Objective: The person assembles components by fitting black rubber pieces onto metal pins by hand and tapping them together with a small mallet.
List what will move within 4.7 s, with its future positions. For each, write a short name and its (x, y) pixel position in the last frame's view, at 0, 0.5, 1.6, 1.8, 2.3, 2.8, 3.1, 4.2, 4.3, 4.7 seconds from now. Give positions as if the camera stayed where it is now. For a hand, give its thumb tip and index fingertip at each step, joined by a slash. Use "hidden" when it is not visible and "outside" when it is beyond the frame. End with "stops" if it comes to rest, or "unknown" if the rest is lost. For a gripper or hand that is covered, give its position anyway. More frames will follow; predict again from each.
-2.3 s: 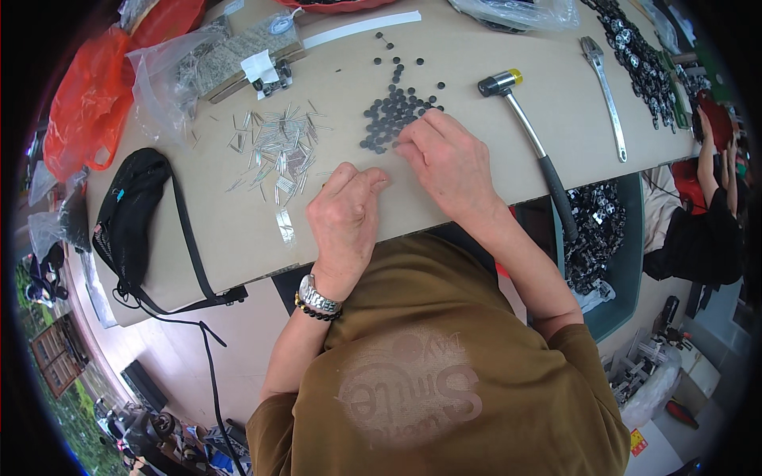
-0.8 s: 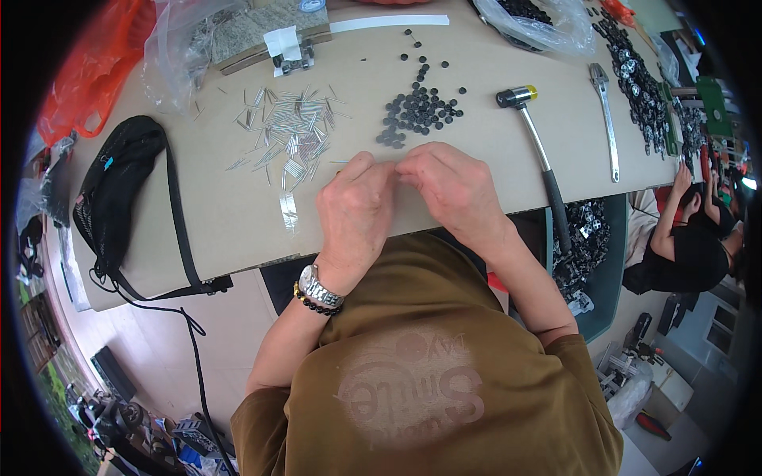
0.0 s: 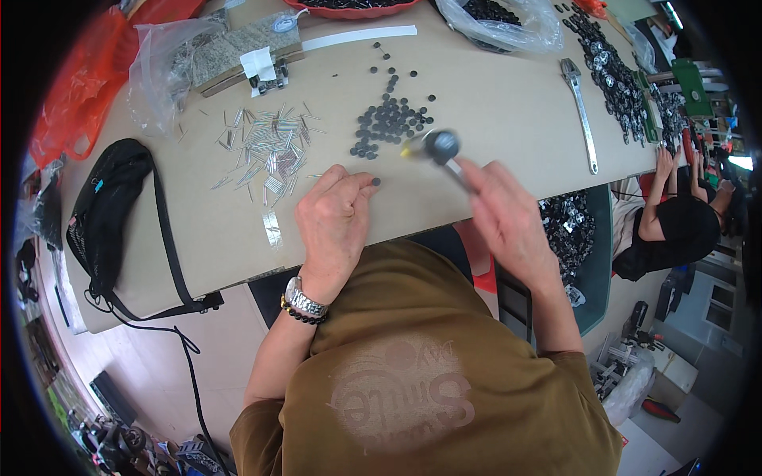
small mallet with yellow and black head: (467, 182) (439, 198) (487, 145) (486, 150) (485, 146) (485, 149) (485, 149) (488, 153) (488, 152) (500, 161)
metal pin with black rubber ends: (375, 183) hidden (347, 154) (294, 132) hidden hidden hidden (261, 91) (261, 93) (268, 93)
left hand: (367, 187)/(367, 178) (368, 187)/(364, 185) (346, 151)/(348, 157) (301, 131)/(304, 136) (265, 100)/(255, 99) (267, 100)/(261, 98) (271, 99)/(262, 96) (273, 102)/(257, 106) stops
right hand: (480, 194)/(465, 151) (451, 218)/(427, 173) (487, 157)/(488, 124) (488, 164)/(489, 130) (487, 160)/(490, 127) (490, 160)/(490, 131) (490, 161)/(490, 131) (490, 164)/(491, 133) (490, 165)/(491, 135) (357, 125)/(340, 94)

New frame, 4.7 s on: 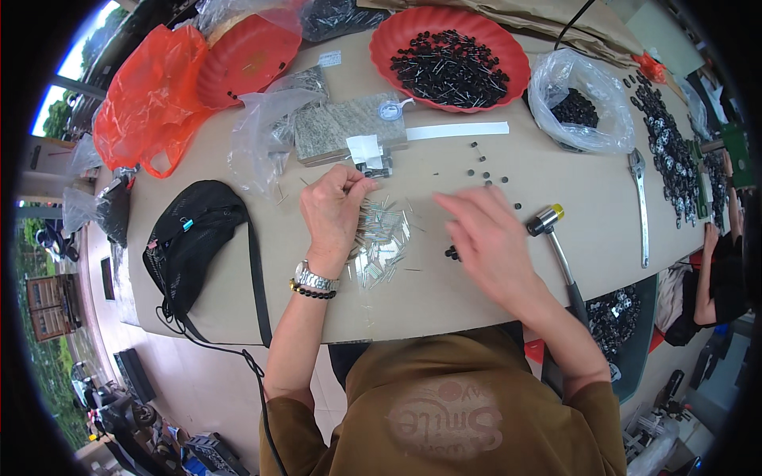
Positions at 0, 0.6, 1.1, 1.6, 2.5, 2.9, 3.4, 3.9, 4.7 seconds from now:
metal pin with black rubber ends: (367, 171) (381, 178) (381, 183) (376, 179) (382, 177) (382, 178) (380, 178) (384, 176) (376, 174)
right hand: (452, 229)/(441, 200) (410, 196)/(398, 178) (394, 192)/(401, 180) (397, 191)/(395, 178) (401, 183)/(406, 175) (401, 184)/(405, 180) (398, 187)/(404, 184) (401, 181)/(408, 178) (397, 186)/(388, 180)

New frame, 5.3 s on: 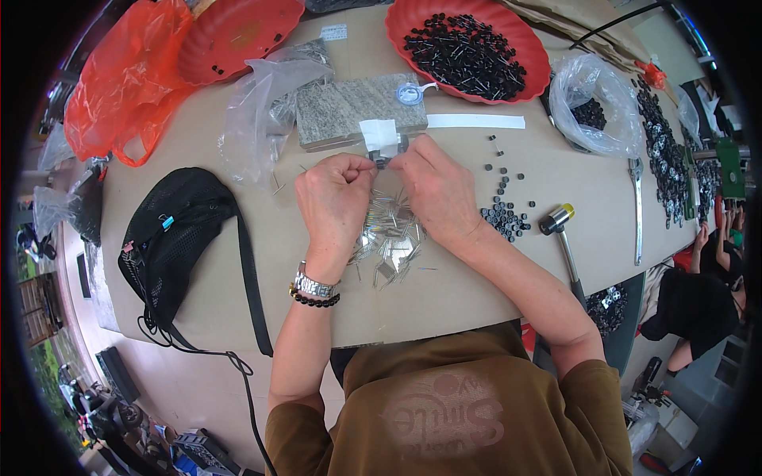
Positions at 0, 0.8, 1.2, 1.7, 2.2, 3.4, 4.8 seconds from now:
metal pin with black rubber ends: (383, 163) (383, 164) (492, 134) hidden hidden hidden hidden
left hand: (367, 170)/(368, 166) (364, 170)/(364, 158) (318, 154)/(390, 152) (416, 302)/(459, 250) (437, 270)/(439, 257) (439, 271)/(443, 261) (452, 261)/(452, 242)
right hand: (403, 171)/(397, 165) (410, 181)/(411, 169) (492, 138)/(494, 112) (454, 316)/(463, 306) (513, 282)/(514, 278) (470, 252)/(469, 245) (478, 257)/(479, 249)

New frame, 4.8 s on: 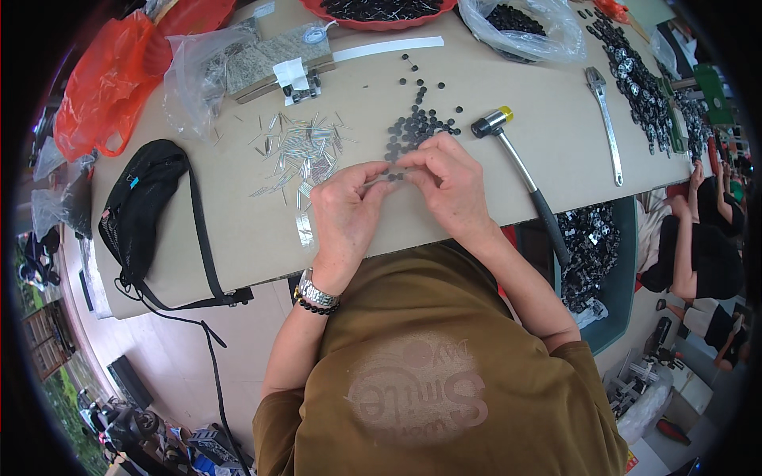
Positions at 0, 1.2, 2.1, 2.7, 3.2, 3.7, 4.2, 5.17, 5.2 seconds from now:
small mallet with yellow and black head: (526, 177) (526, 177) (521, 174) (437, 199) (435, 195) (517, 159) (517, 152) (526, 165) (526, 165)
thin metal pin: (376, 182) (384, 178) (382, 182) hidden hidden (377, 149) hidden hidden hidden
round black rubber piece: (400, 176) hidden (382, 176) hidden hidden (379, 145) hidden hidden hidden
left hand: (385, 183)/(381, 164) (380, 182)/(380, 178) (380, 185)/(374, 182) (383, 183)/(374, 185) (386, 180)/(377, 180) (380, 153)/(372, 149) (351, 95)/(340, 87) (346, 145)/(340, 142) (346, 145)/(340, 142)
right hand: (411, 174)/(407, 164) (391, 177)/(395, 171) (498, 161)/(509, 131) (449, 213)/(430, 179) (449, 208)/(428, 176) (518, 163)/(516, 136) (514, 154)/(515, 128) (404, 171)/(408, 163) (404, 171)/(408, 163)

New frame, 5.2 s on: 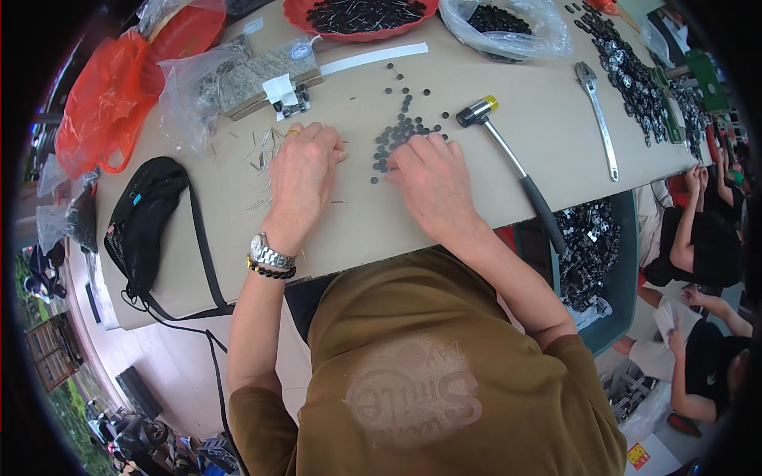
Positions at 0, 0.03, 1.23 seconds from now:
left hand: (337, 152)/(330, 149) (337, 152)/(331, 149) (310, 124)/(318, 128)
right hand: (394, 175)/(397, 166) (395, 174)/(397, 166) (442, 179)/(417, 165)

